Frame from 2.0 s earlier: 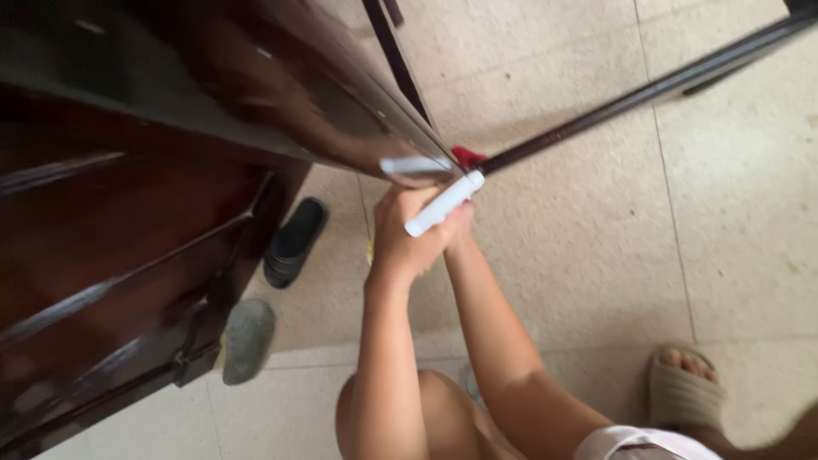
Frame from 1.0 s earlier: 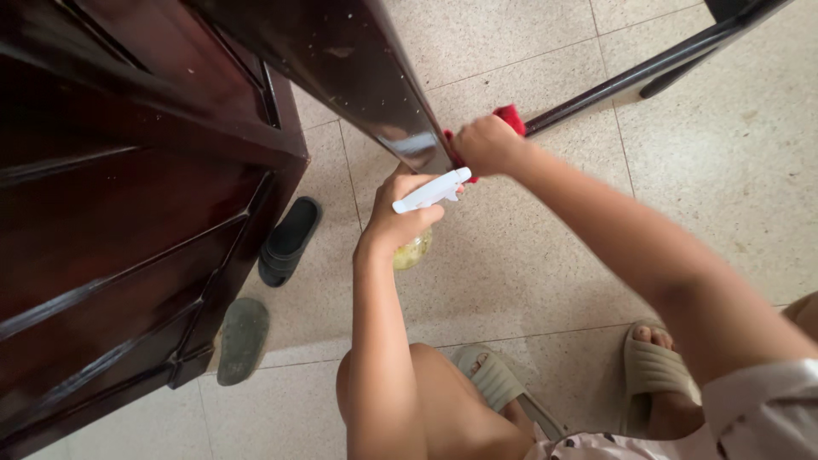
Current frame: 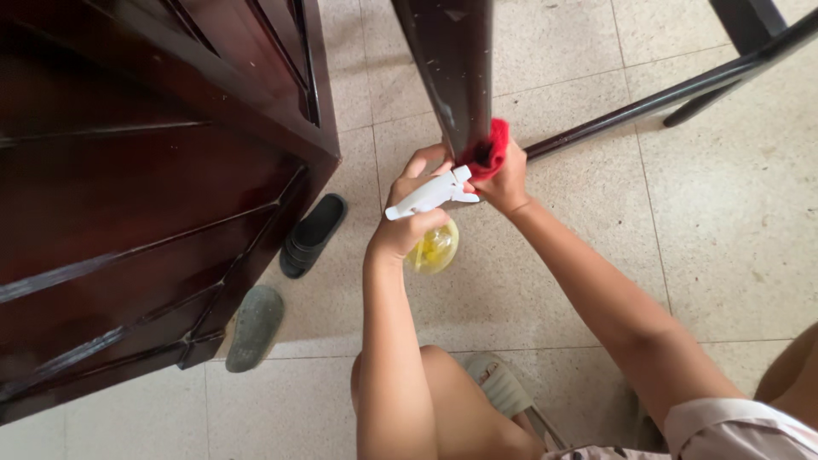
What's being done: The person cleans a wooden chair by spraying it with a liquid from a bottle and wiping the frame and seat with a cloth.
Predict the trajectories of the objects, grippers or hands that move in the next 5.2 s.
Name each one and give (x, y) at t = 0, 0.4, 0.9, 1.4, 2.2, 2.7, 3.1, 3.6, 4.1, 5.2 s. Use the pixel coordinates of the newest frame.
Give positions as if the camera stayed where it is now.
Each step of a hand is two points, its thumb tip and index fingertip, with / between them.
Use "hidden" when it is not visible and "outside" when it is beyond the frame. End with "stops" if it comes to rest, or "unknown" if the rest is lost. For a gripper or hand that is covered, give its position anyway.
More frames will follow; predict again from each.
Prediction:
spray bottle with yellow liquid: (432, 226) (428, 219) (430, 225) (422, 226) (404, 220) (462, 197) (419, 216) (441, 150) (452, 138) (448, 134)
red cloth: (492, 151) (483, 100) (492, 147) (471, 29) (495, 115) (493, 80) outside outside outside hidden
left hand: (440, 216)/(464, 184) (422, 211)/(441, 151) (431, 219)/(449, 147) (430, 218)/(452, 142) (408, 189)/(415, 157) (467, 183)/(487, 147) (422, 204)/(423, 156) (450, 118)/(477, 57) (453, 101)/(481, 44) (450, 106)/(476, 46)
right hand: (452, 164)/(475, 140) (464, 118)/(498, 74) (462, 154)/(480, 126) (398, 20)/outside (433, 118)/(489, 76) (506, 50)/(507, 38) (493, 191)/outside outside outside unknown

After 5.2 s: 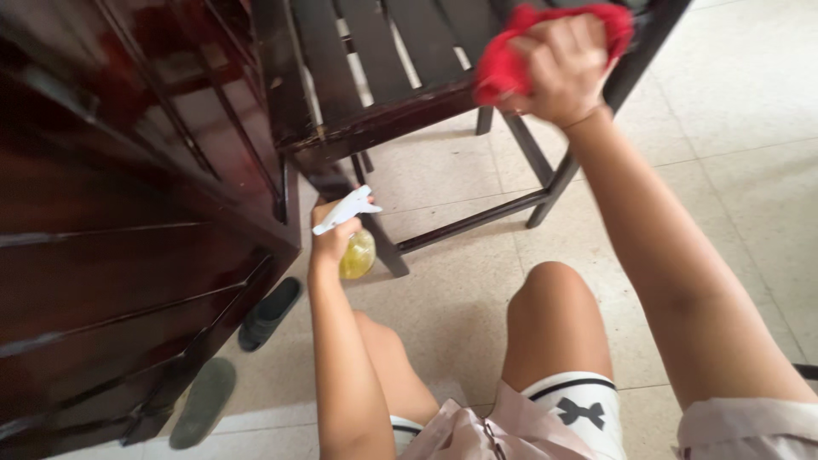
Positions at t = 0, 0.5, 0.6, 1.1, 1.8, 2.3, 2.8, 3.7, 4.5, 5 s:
spray bottle with yellow liquid: (353, 239) (361, 242) (360, 239) (375, 228) (394, 240) (507, 298) (490, 255) (449, 296) (462, 316) (460, 319)
red cloth: (550, 51) (596, 44) (510, 81) outside (586, 30) (600, 30) outside (770, 218) (597, 271) (545, 237)
dark wooden slatted chair: (428, 89) (428, 89) (428, 89) (428, 89) (464, 77) (439, 122) (525, 114) (547, 125) stops
left hand: (353, 225)/(367, 196) (357, 227)/(363, 195) (359, 224)/(366, 197) (368, 214)/(374, 183) (397, 225)/(406, 201) (528, 296)/(546, 278) (506, 238)/(514, 210) (445, 270)/(457, 244) (455, 299)/(471, 258) (441, 295)/(445, 260)
right hand: (493, 93)/(524, 42) (552, 78)/(576, 37) (499, 106)/(507, 66) outside (582, 56)/(573, 29) (577, 50)/(576, 26) outside (791, 197)/(780, 205) (588, 238)/(602, 248) (622, 209)/(601, 208)

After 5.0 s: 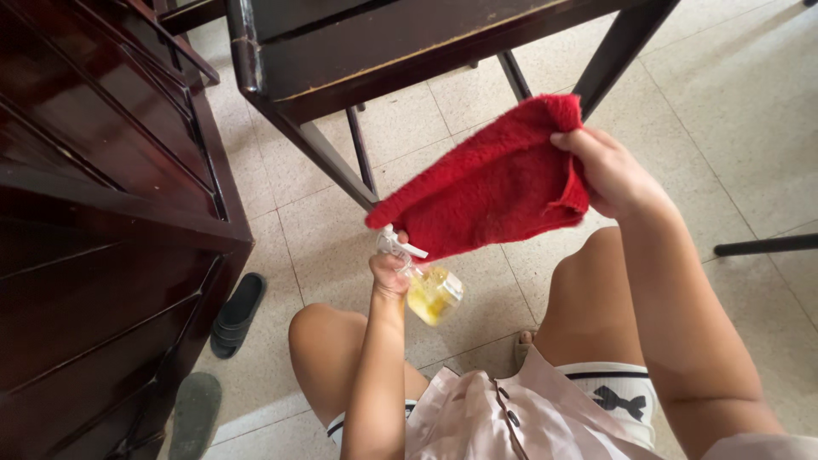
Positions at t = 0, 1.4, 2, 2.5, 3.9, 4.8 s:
spray bottle with yellow liquid: (424, 282) (349, 197) (341, 208) (342, 208) (360, 205) (368, 195)
red cloth: (492, 179) (565, 26) (392, 109) (493, 62) (472, 68) (646, 90)
left hand: (399, 262)/(396, 224) (338, 184)/(343, 147) (342, 196)/(354, 158) (351, 195)/(366, 161) (372, 182)/(390, 161) (368, 183)/(385, 159)
right hand: (564, 132)/(543, 135) (554, 37)/(571, 12) (354, 125)/(369, 99) (454, 71)/(470, 49) (453, 62)/(467, 36) (635, 96)/(641, 79)

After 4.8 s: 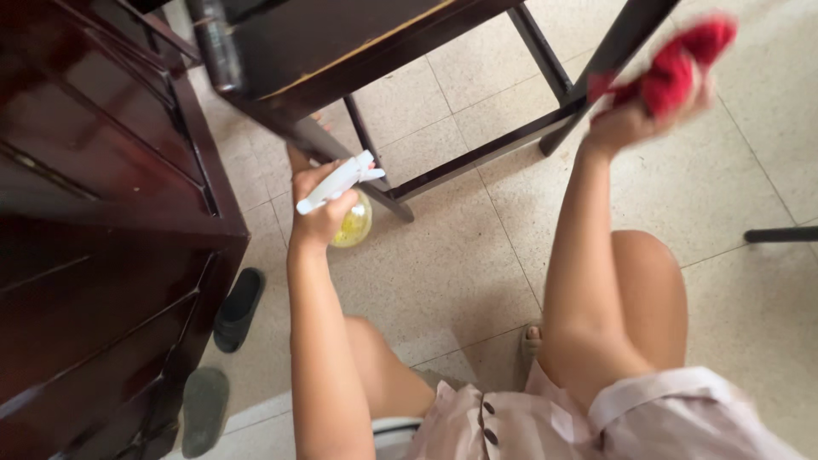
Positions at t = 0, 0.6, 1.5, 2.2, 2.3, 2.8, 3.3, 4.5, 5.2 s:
spray bottle with yellow liquid: (348, 207) (374, 208) (385, 211) (386, 206) (389, 203) (395, 200) (402, 209) (432, 248) (422, 247)
red cloth: (675, 68) (419, 183) (498, 149) (559, 113) (561, 114) (554, 127) (431, 187) (473, 176) (470, 167)
left hand: (347, 194)/(365, 165) (372, 197)/(382, 170) (387, 190)/(384, 167) (393, 190)/(391, 171) (397, 189)/(397, 170) (403, 189)/(398, 166) (403, 194)/(407, 172) (430, 210)/(430, 198) (427, 216)/(425, 202)
right hand: (662, 74)/(670, 54) (388, 209)/(393, 186) (478, 170)/(478, 156) (569, 102)/(582, 120) (568, 98)/(580, 119) (572, 107)/(553, 106) (437, 174)/(427, 173) (501, 176)/(476, 154) (439, 163)/(439, 167)

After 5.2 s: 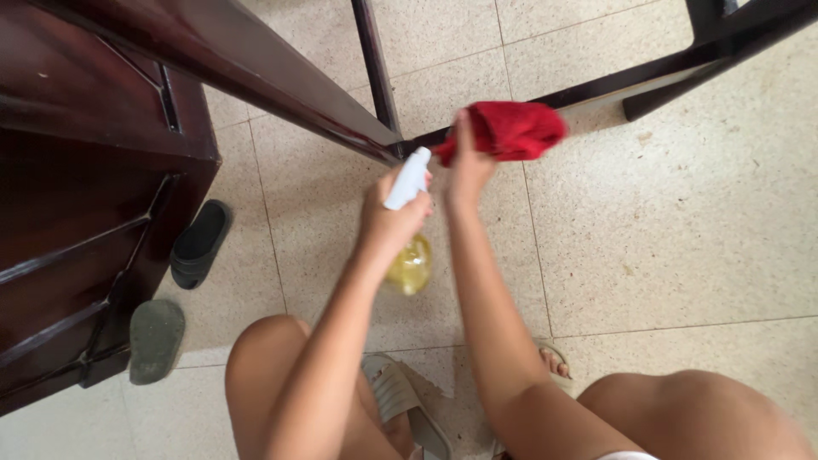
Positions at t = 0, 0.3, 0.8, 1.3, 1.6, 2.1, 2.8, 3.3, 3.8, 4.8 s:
spray bottle with yellow liquid: (409, 240) (378, 238) (388, 241) (395, 231) (439, 212) (573, 151) (567, 155) (563, 155) (563, 136) (361, 258)
red cloth: (506, 130) (493, 131) (494, 131) (439, 150) (529, 147) (700, 86) (635, 107) (698, 67) outside (399, 186)
left hand: (424, 197)/(427, 174) (390, 197)/(397, 175) (400, 200)/(408, 177) (415, 189)/(420, 171) (456, 180)/(471, 157) (604, 154)/(625, 133) (593, 154)/(618, 142) (592, 156)/(619, 144) (587, 148)/(607, 141) (392, 243)/(404, 226)
right hand: (462, 116)/(462, 121) (468, 111)/(474, 108) (477, 118)/(479, 114) (396, 152)/(393, 157) (497, 139)/(495, 129) (658, 137)/(678, 80) (619, 96)/(636, 87) (671, 74)/(702, 55) outside (411, 203)/(432, 180)

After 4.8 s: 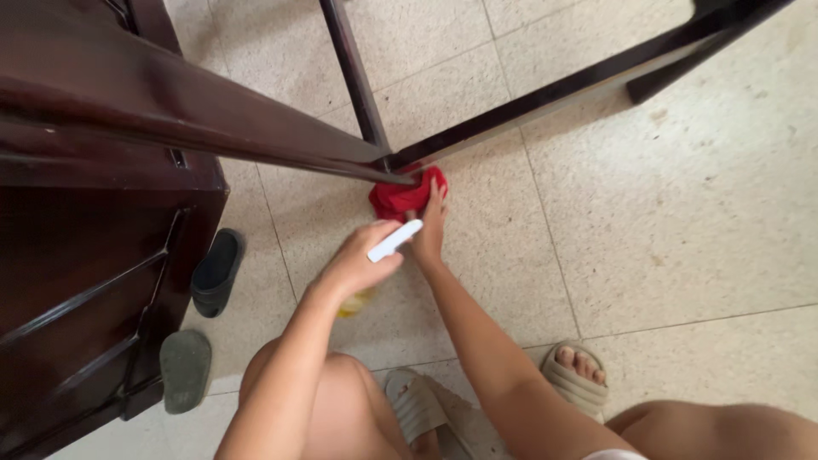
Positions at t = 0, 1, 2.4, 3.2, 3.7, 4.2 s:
spray bottle with yellow liquid: (371, 275) (412, 241) (356, 239) (349, 250) (307, 251) (276, 244)
red cloth: (406, 194) (496, 192) (421, 185) (412, 168) (374, 192) (351, 138)
left hand: (401, 256)/(413, 236) (437, 240)/(446, 226) (369, 224)/(391, 197) (361, 239)/(387, 208) (315, 243)/(333, 211) (278, 220)/(275, 184)
right hand: (421, 211)/(440, 184) (516, 181)/(485, 158) (437, 167)/(423, 157) (420, 154)/(406, 145) (344, 233)/(359, 193) (303, 135)/(326, 118)

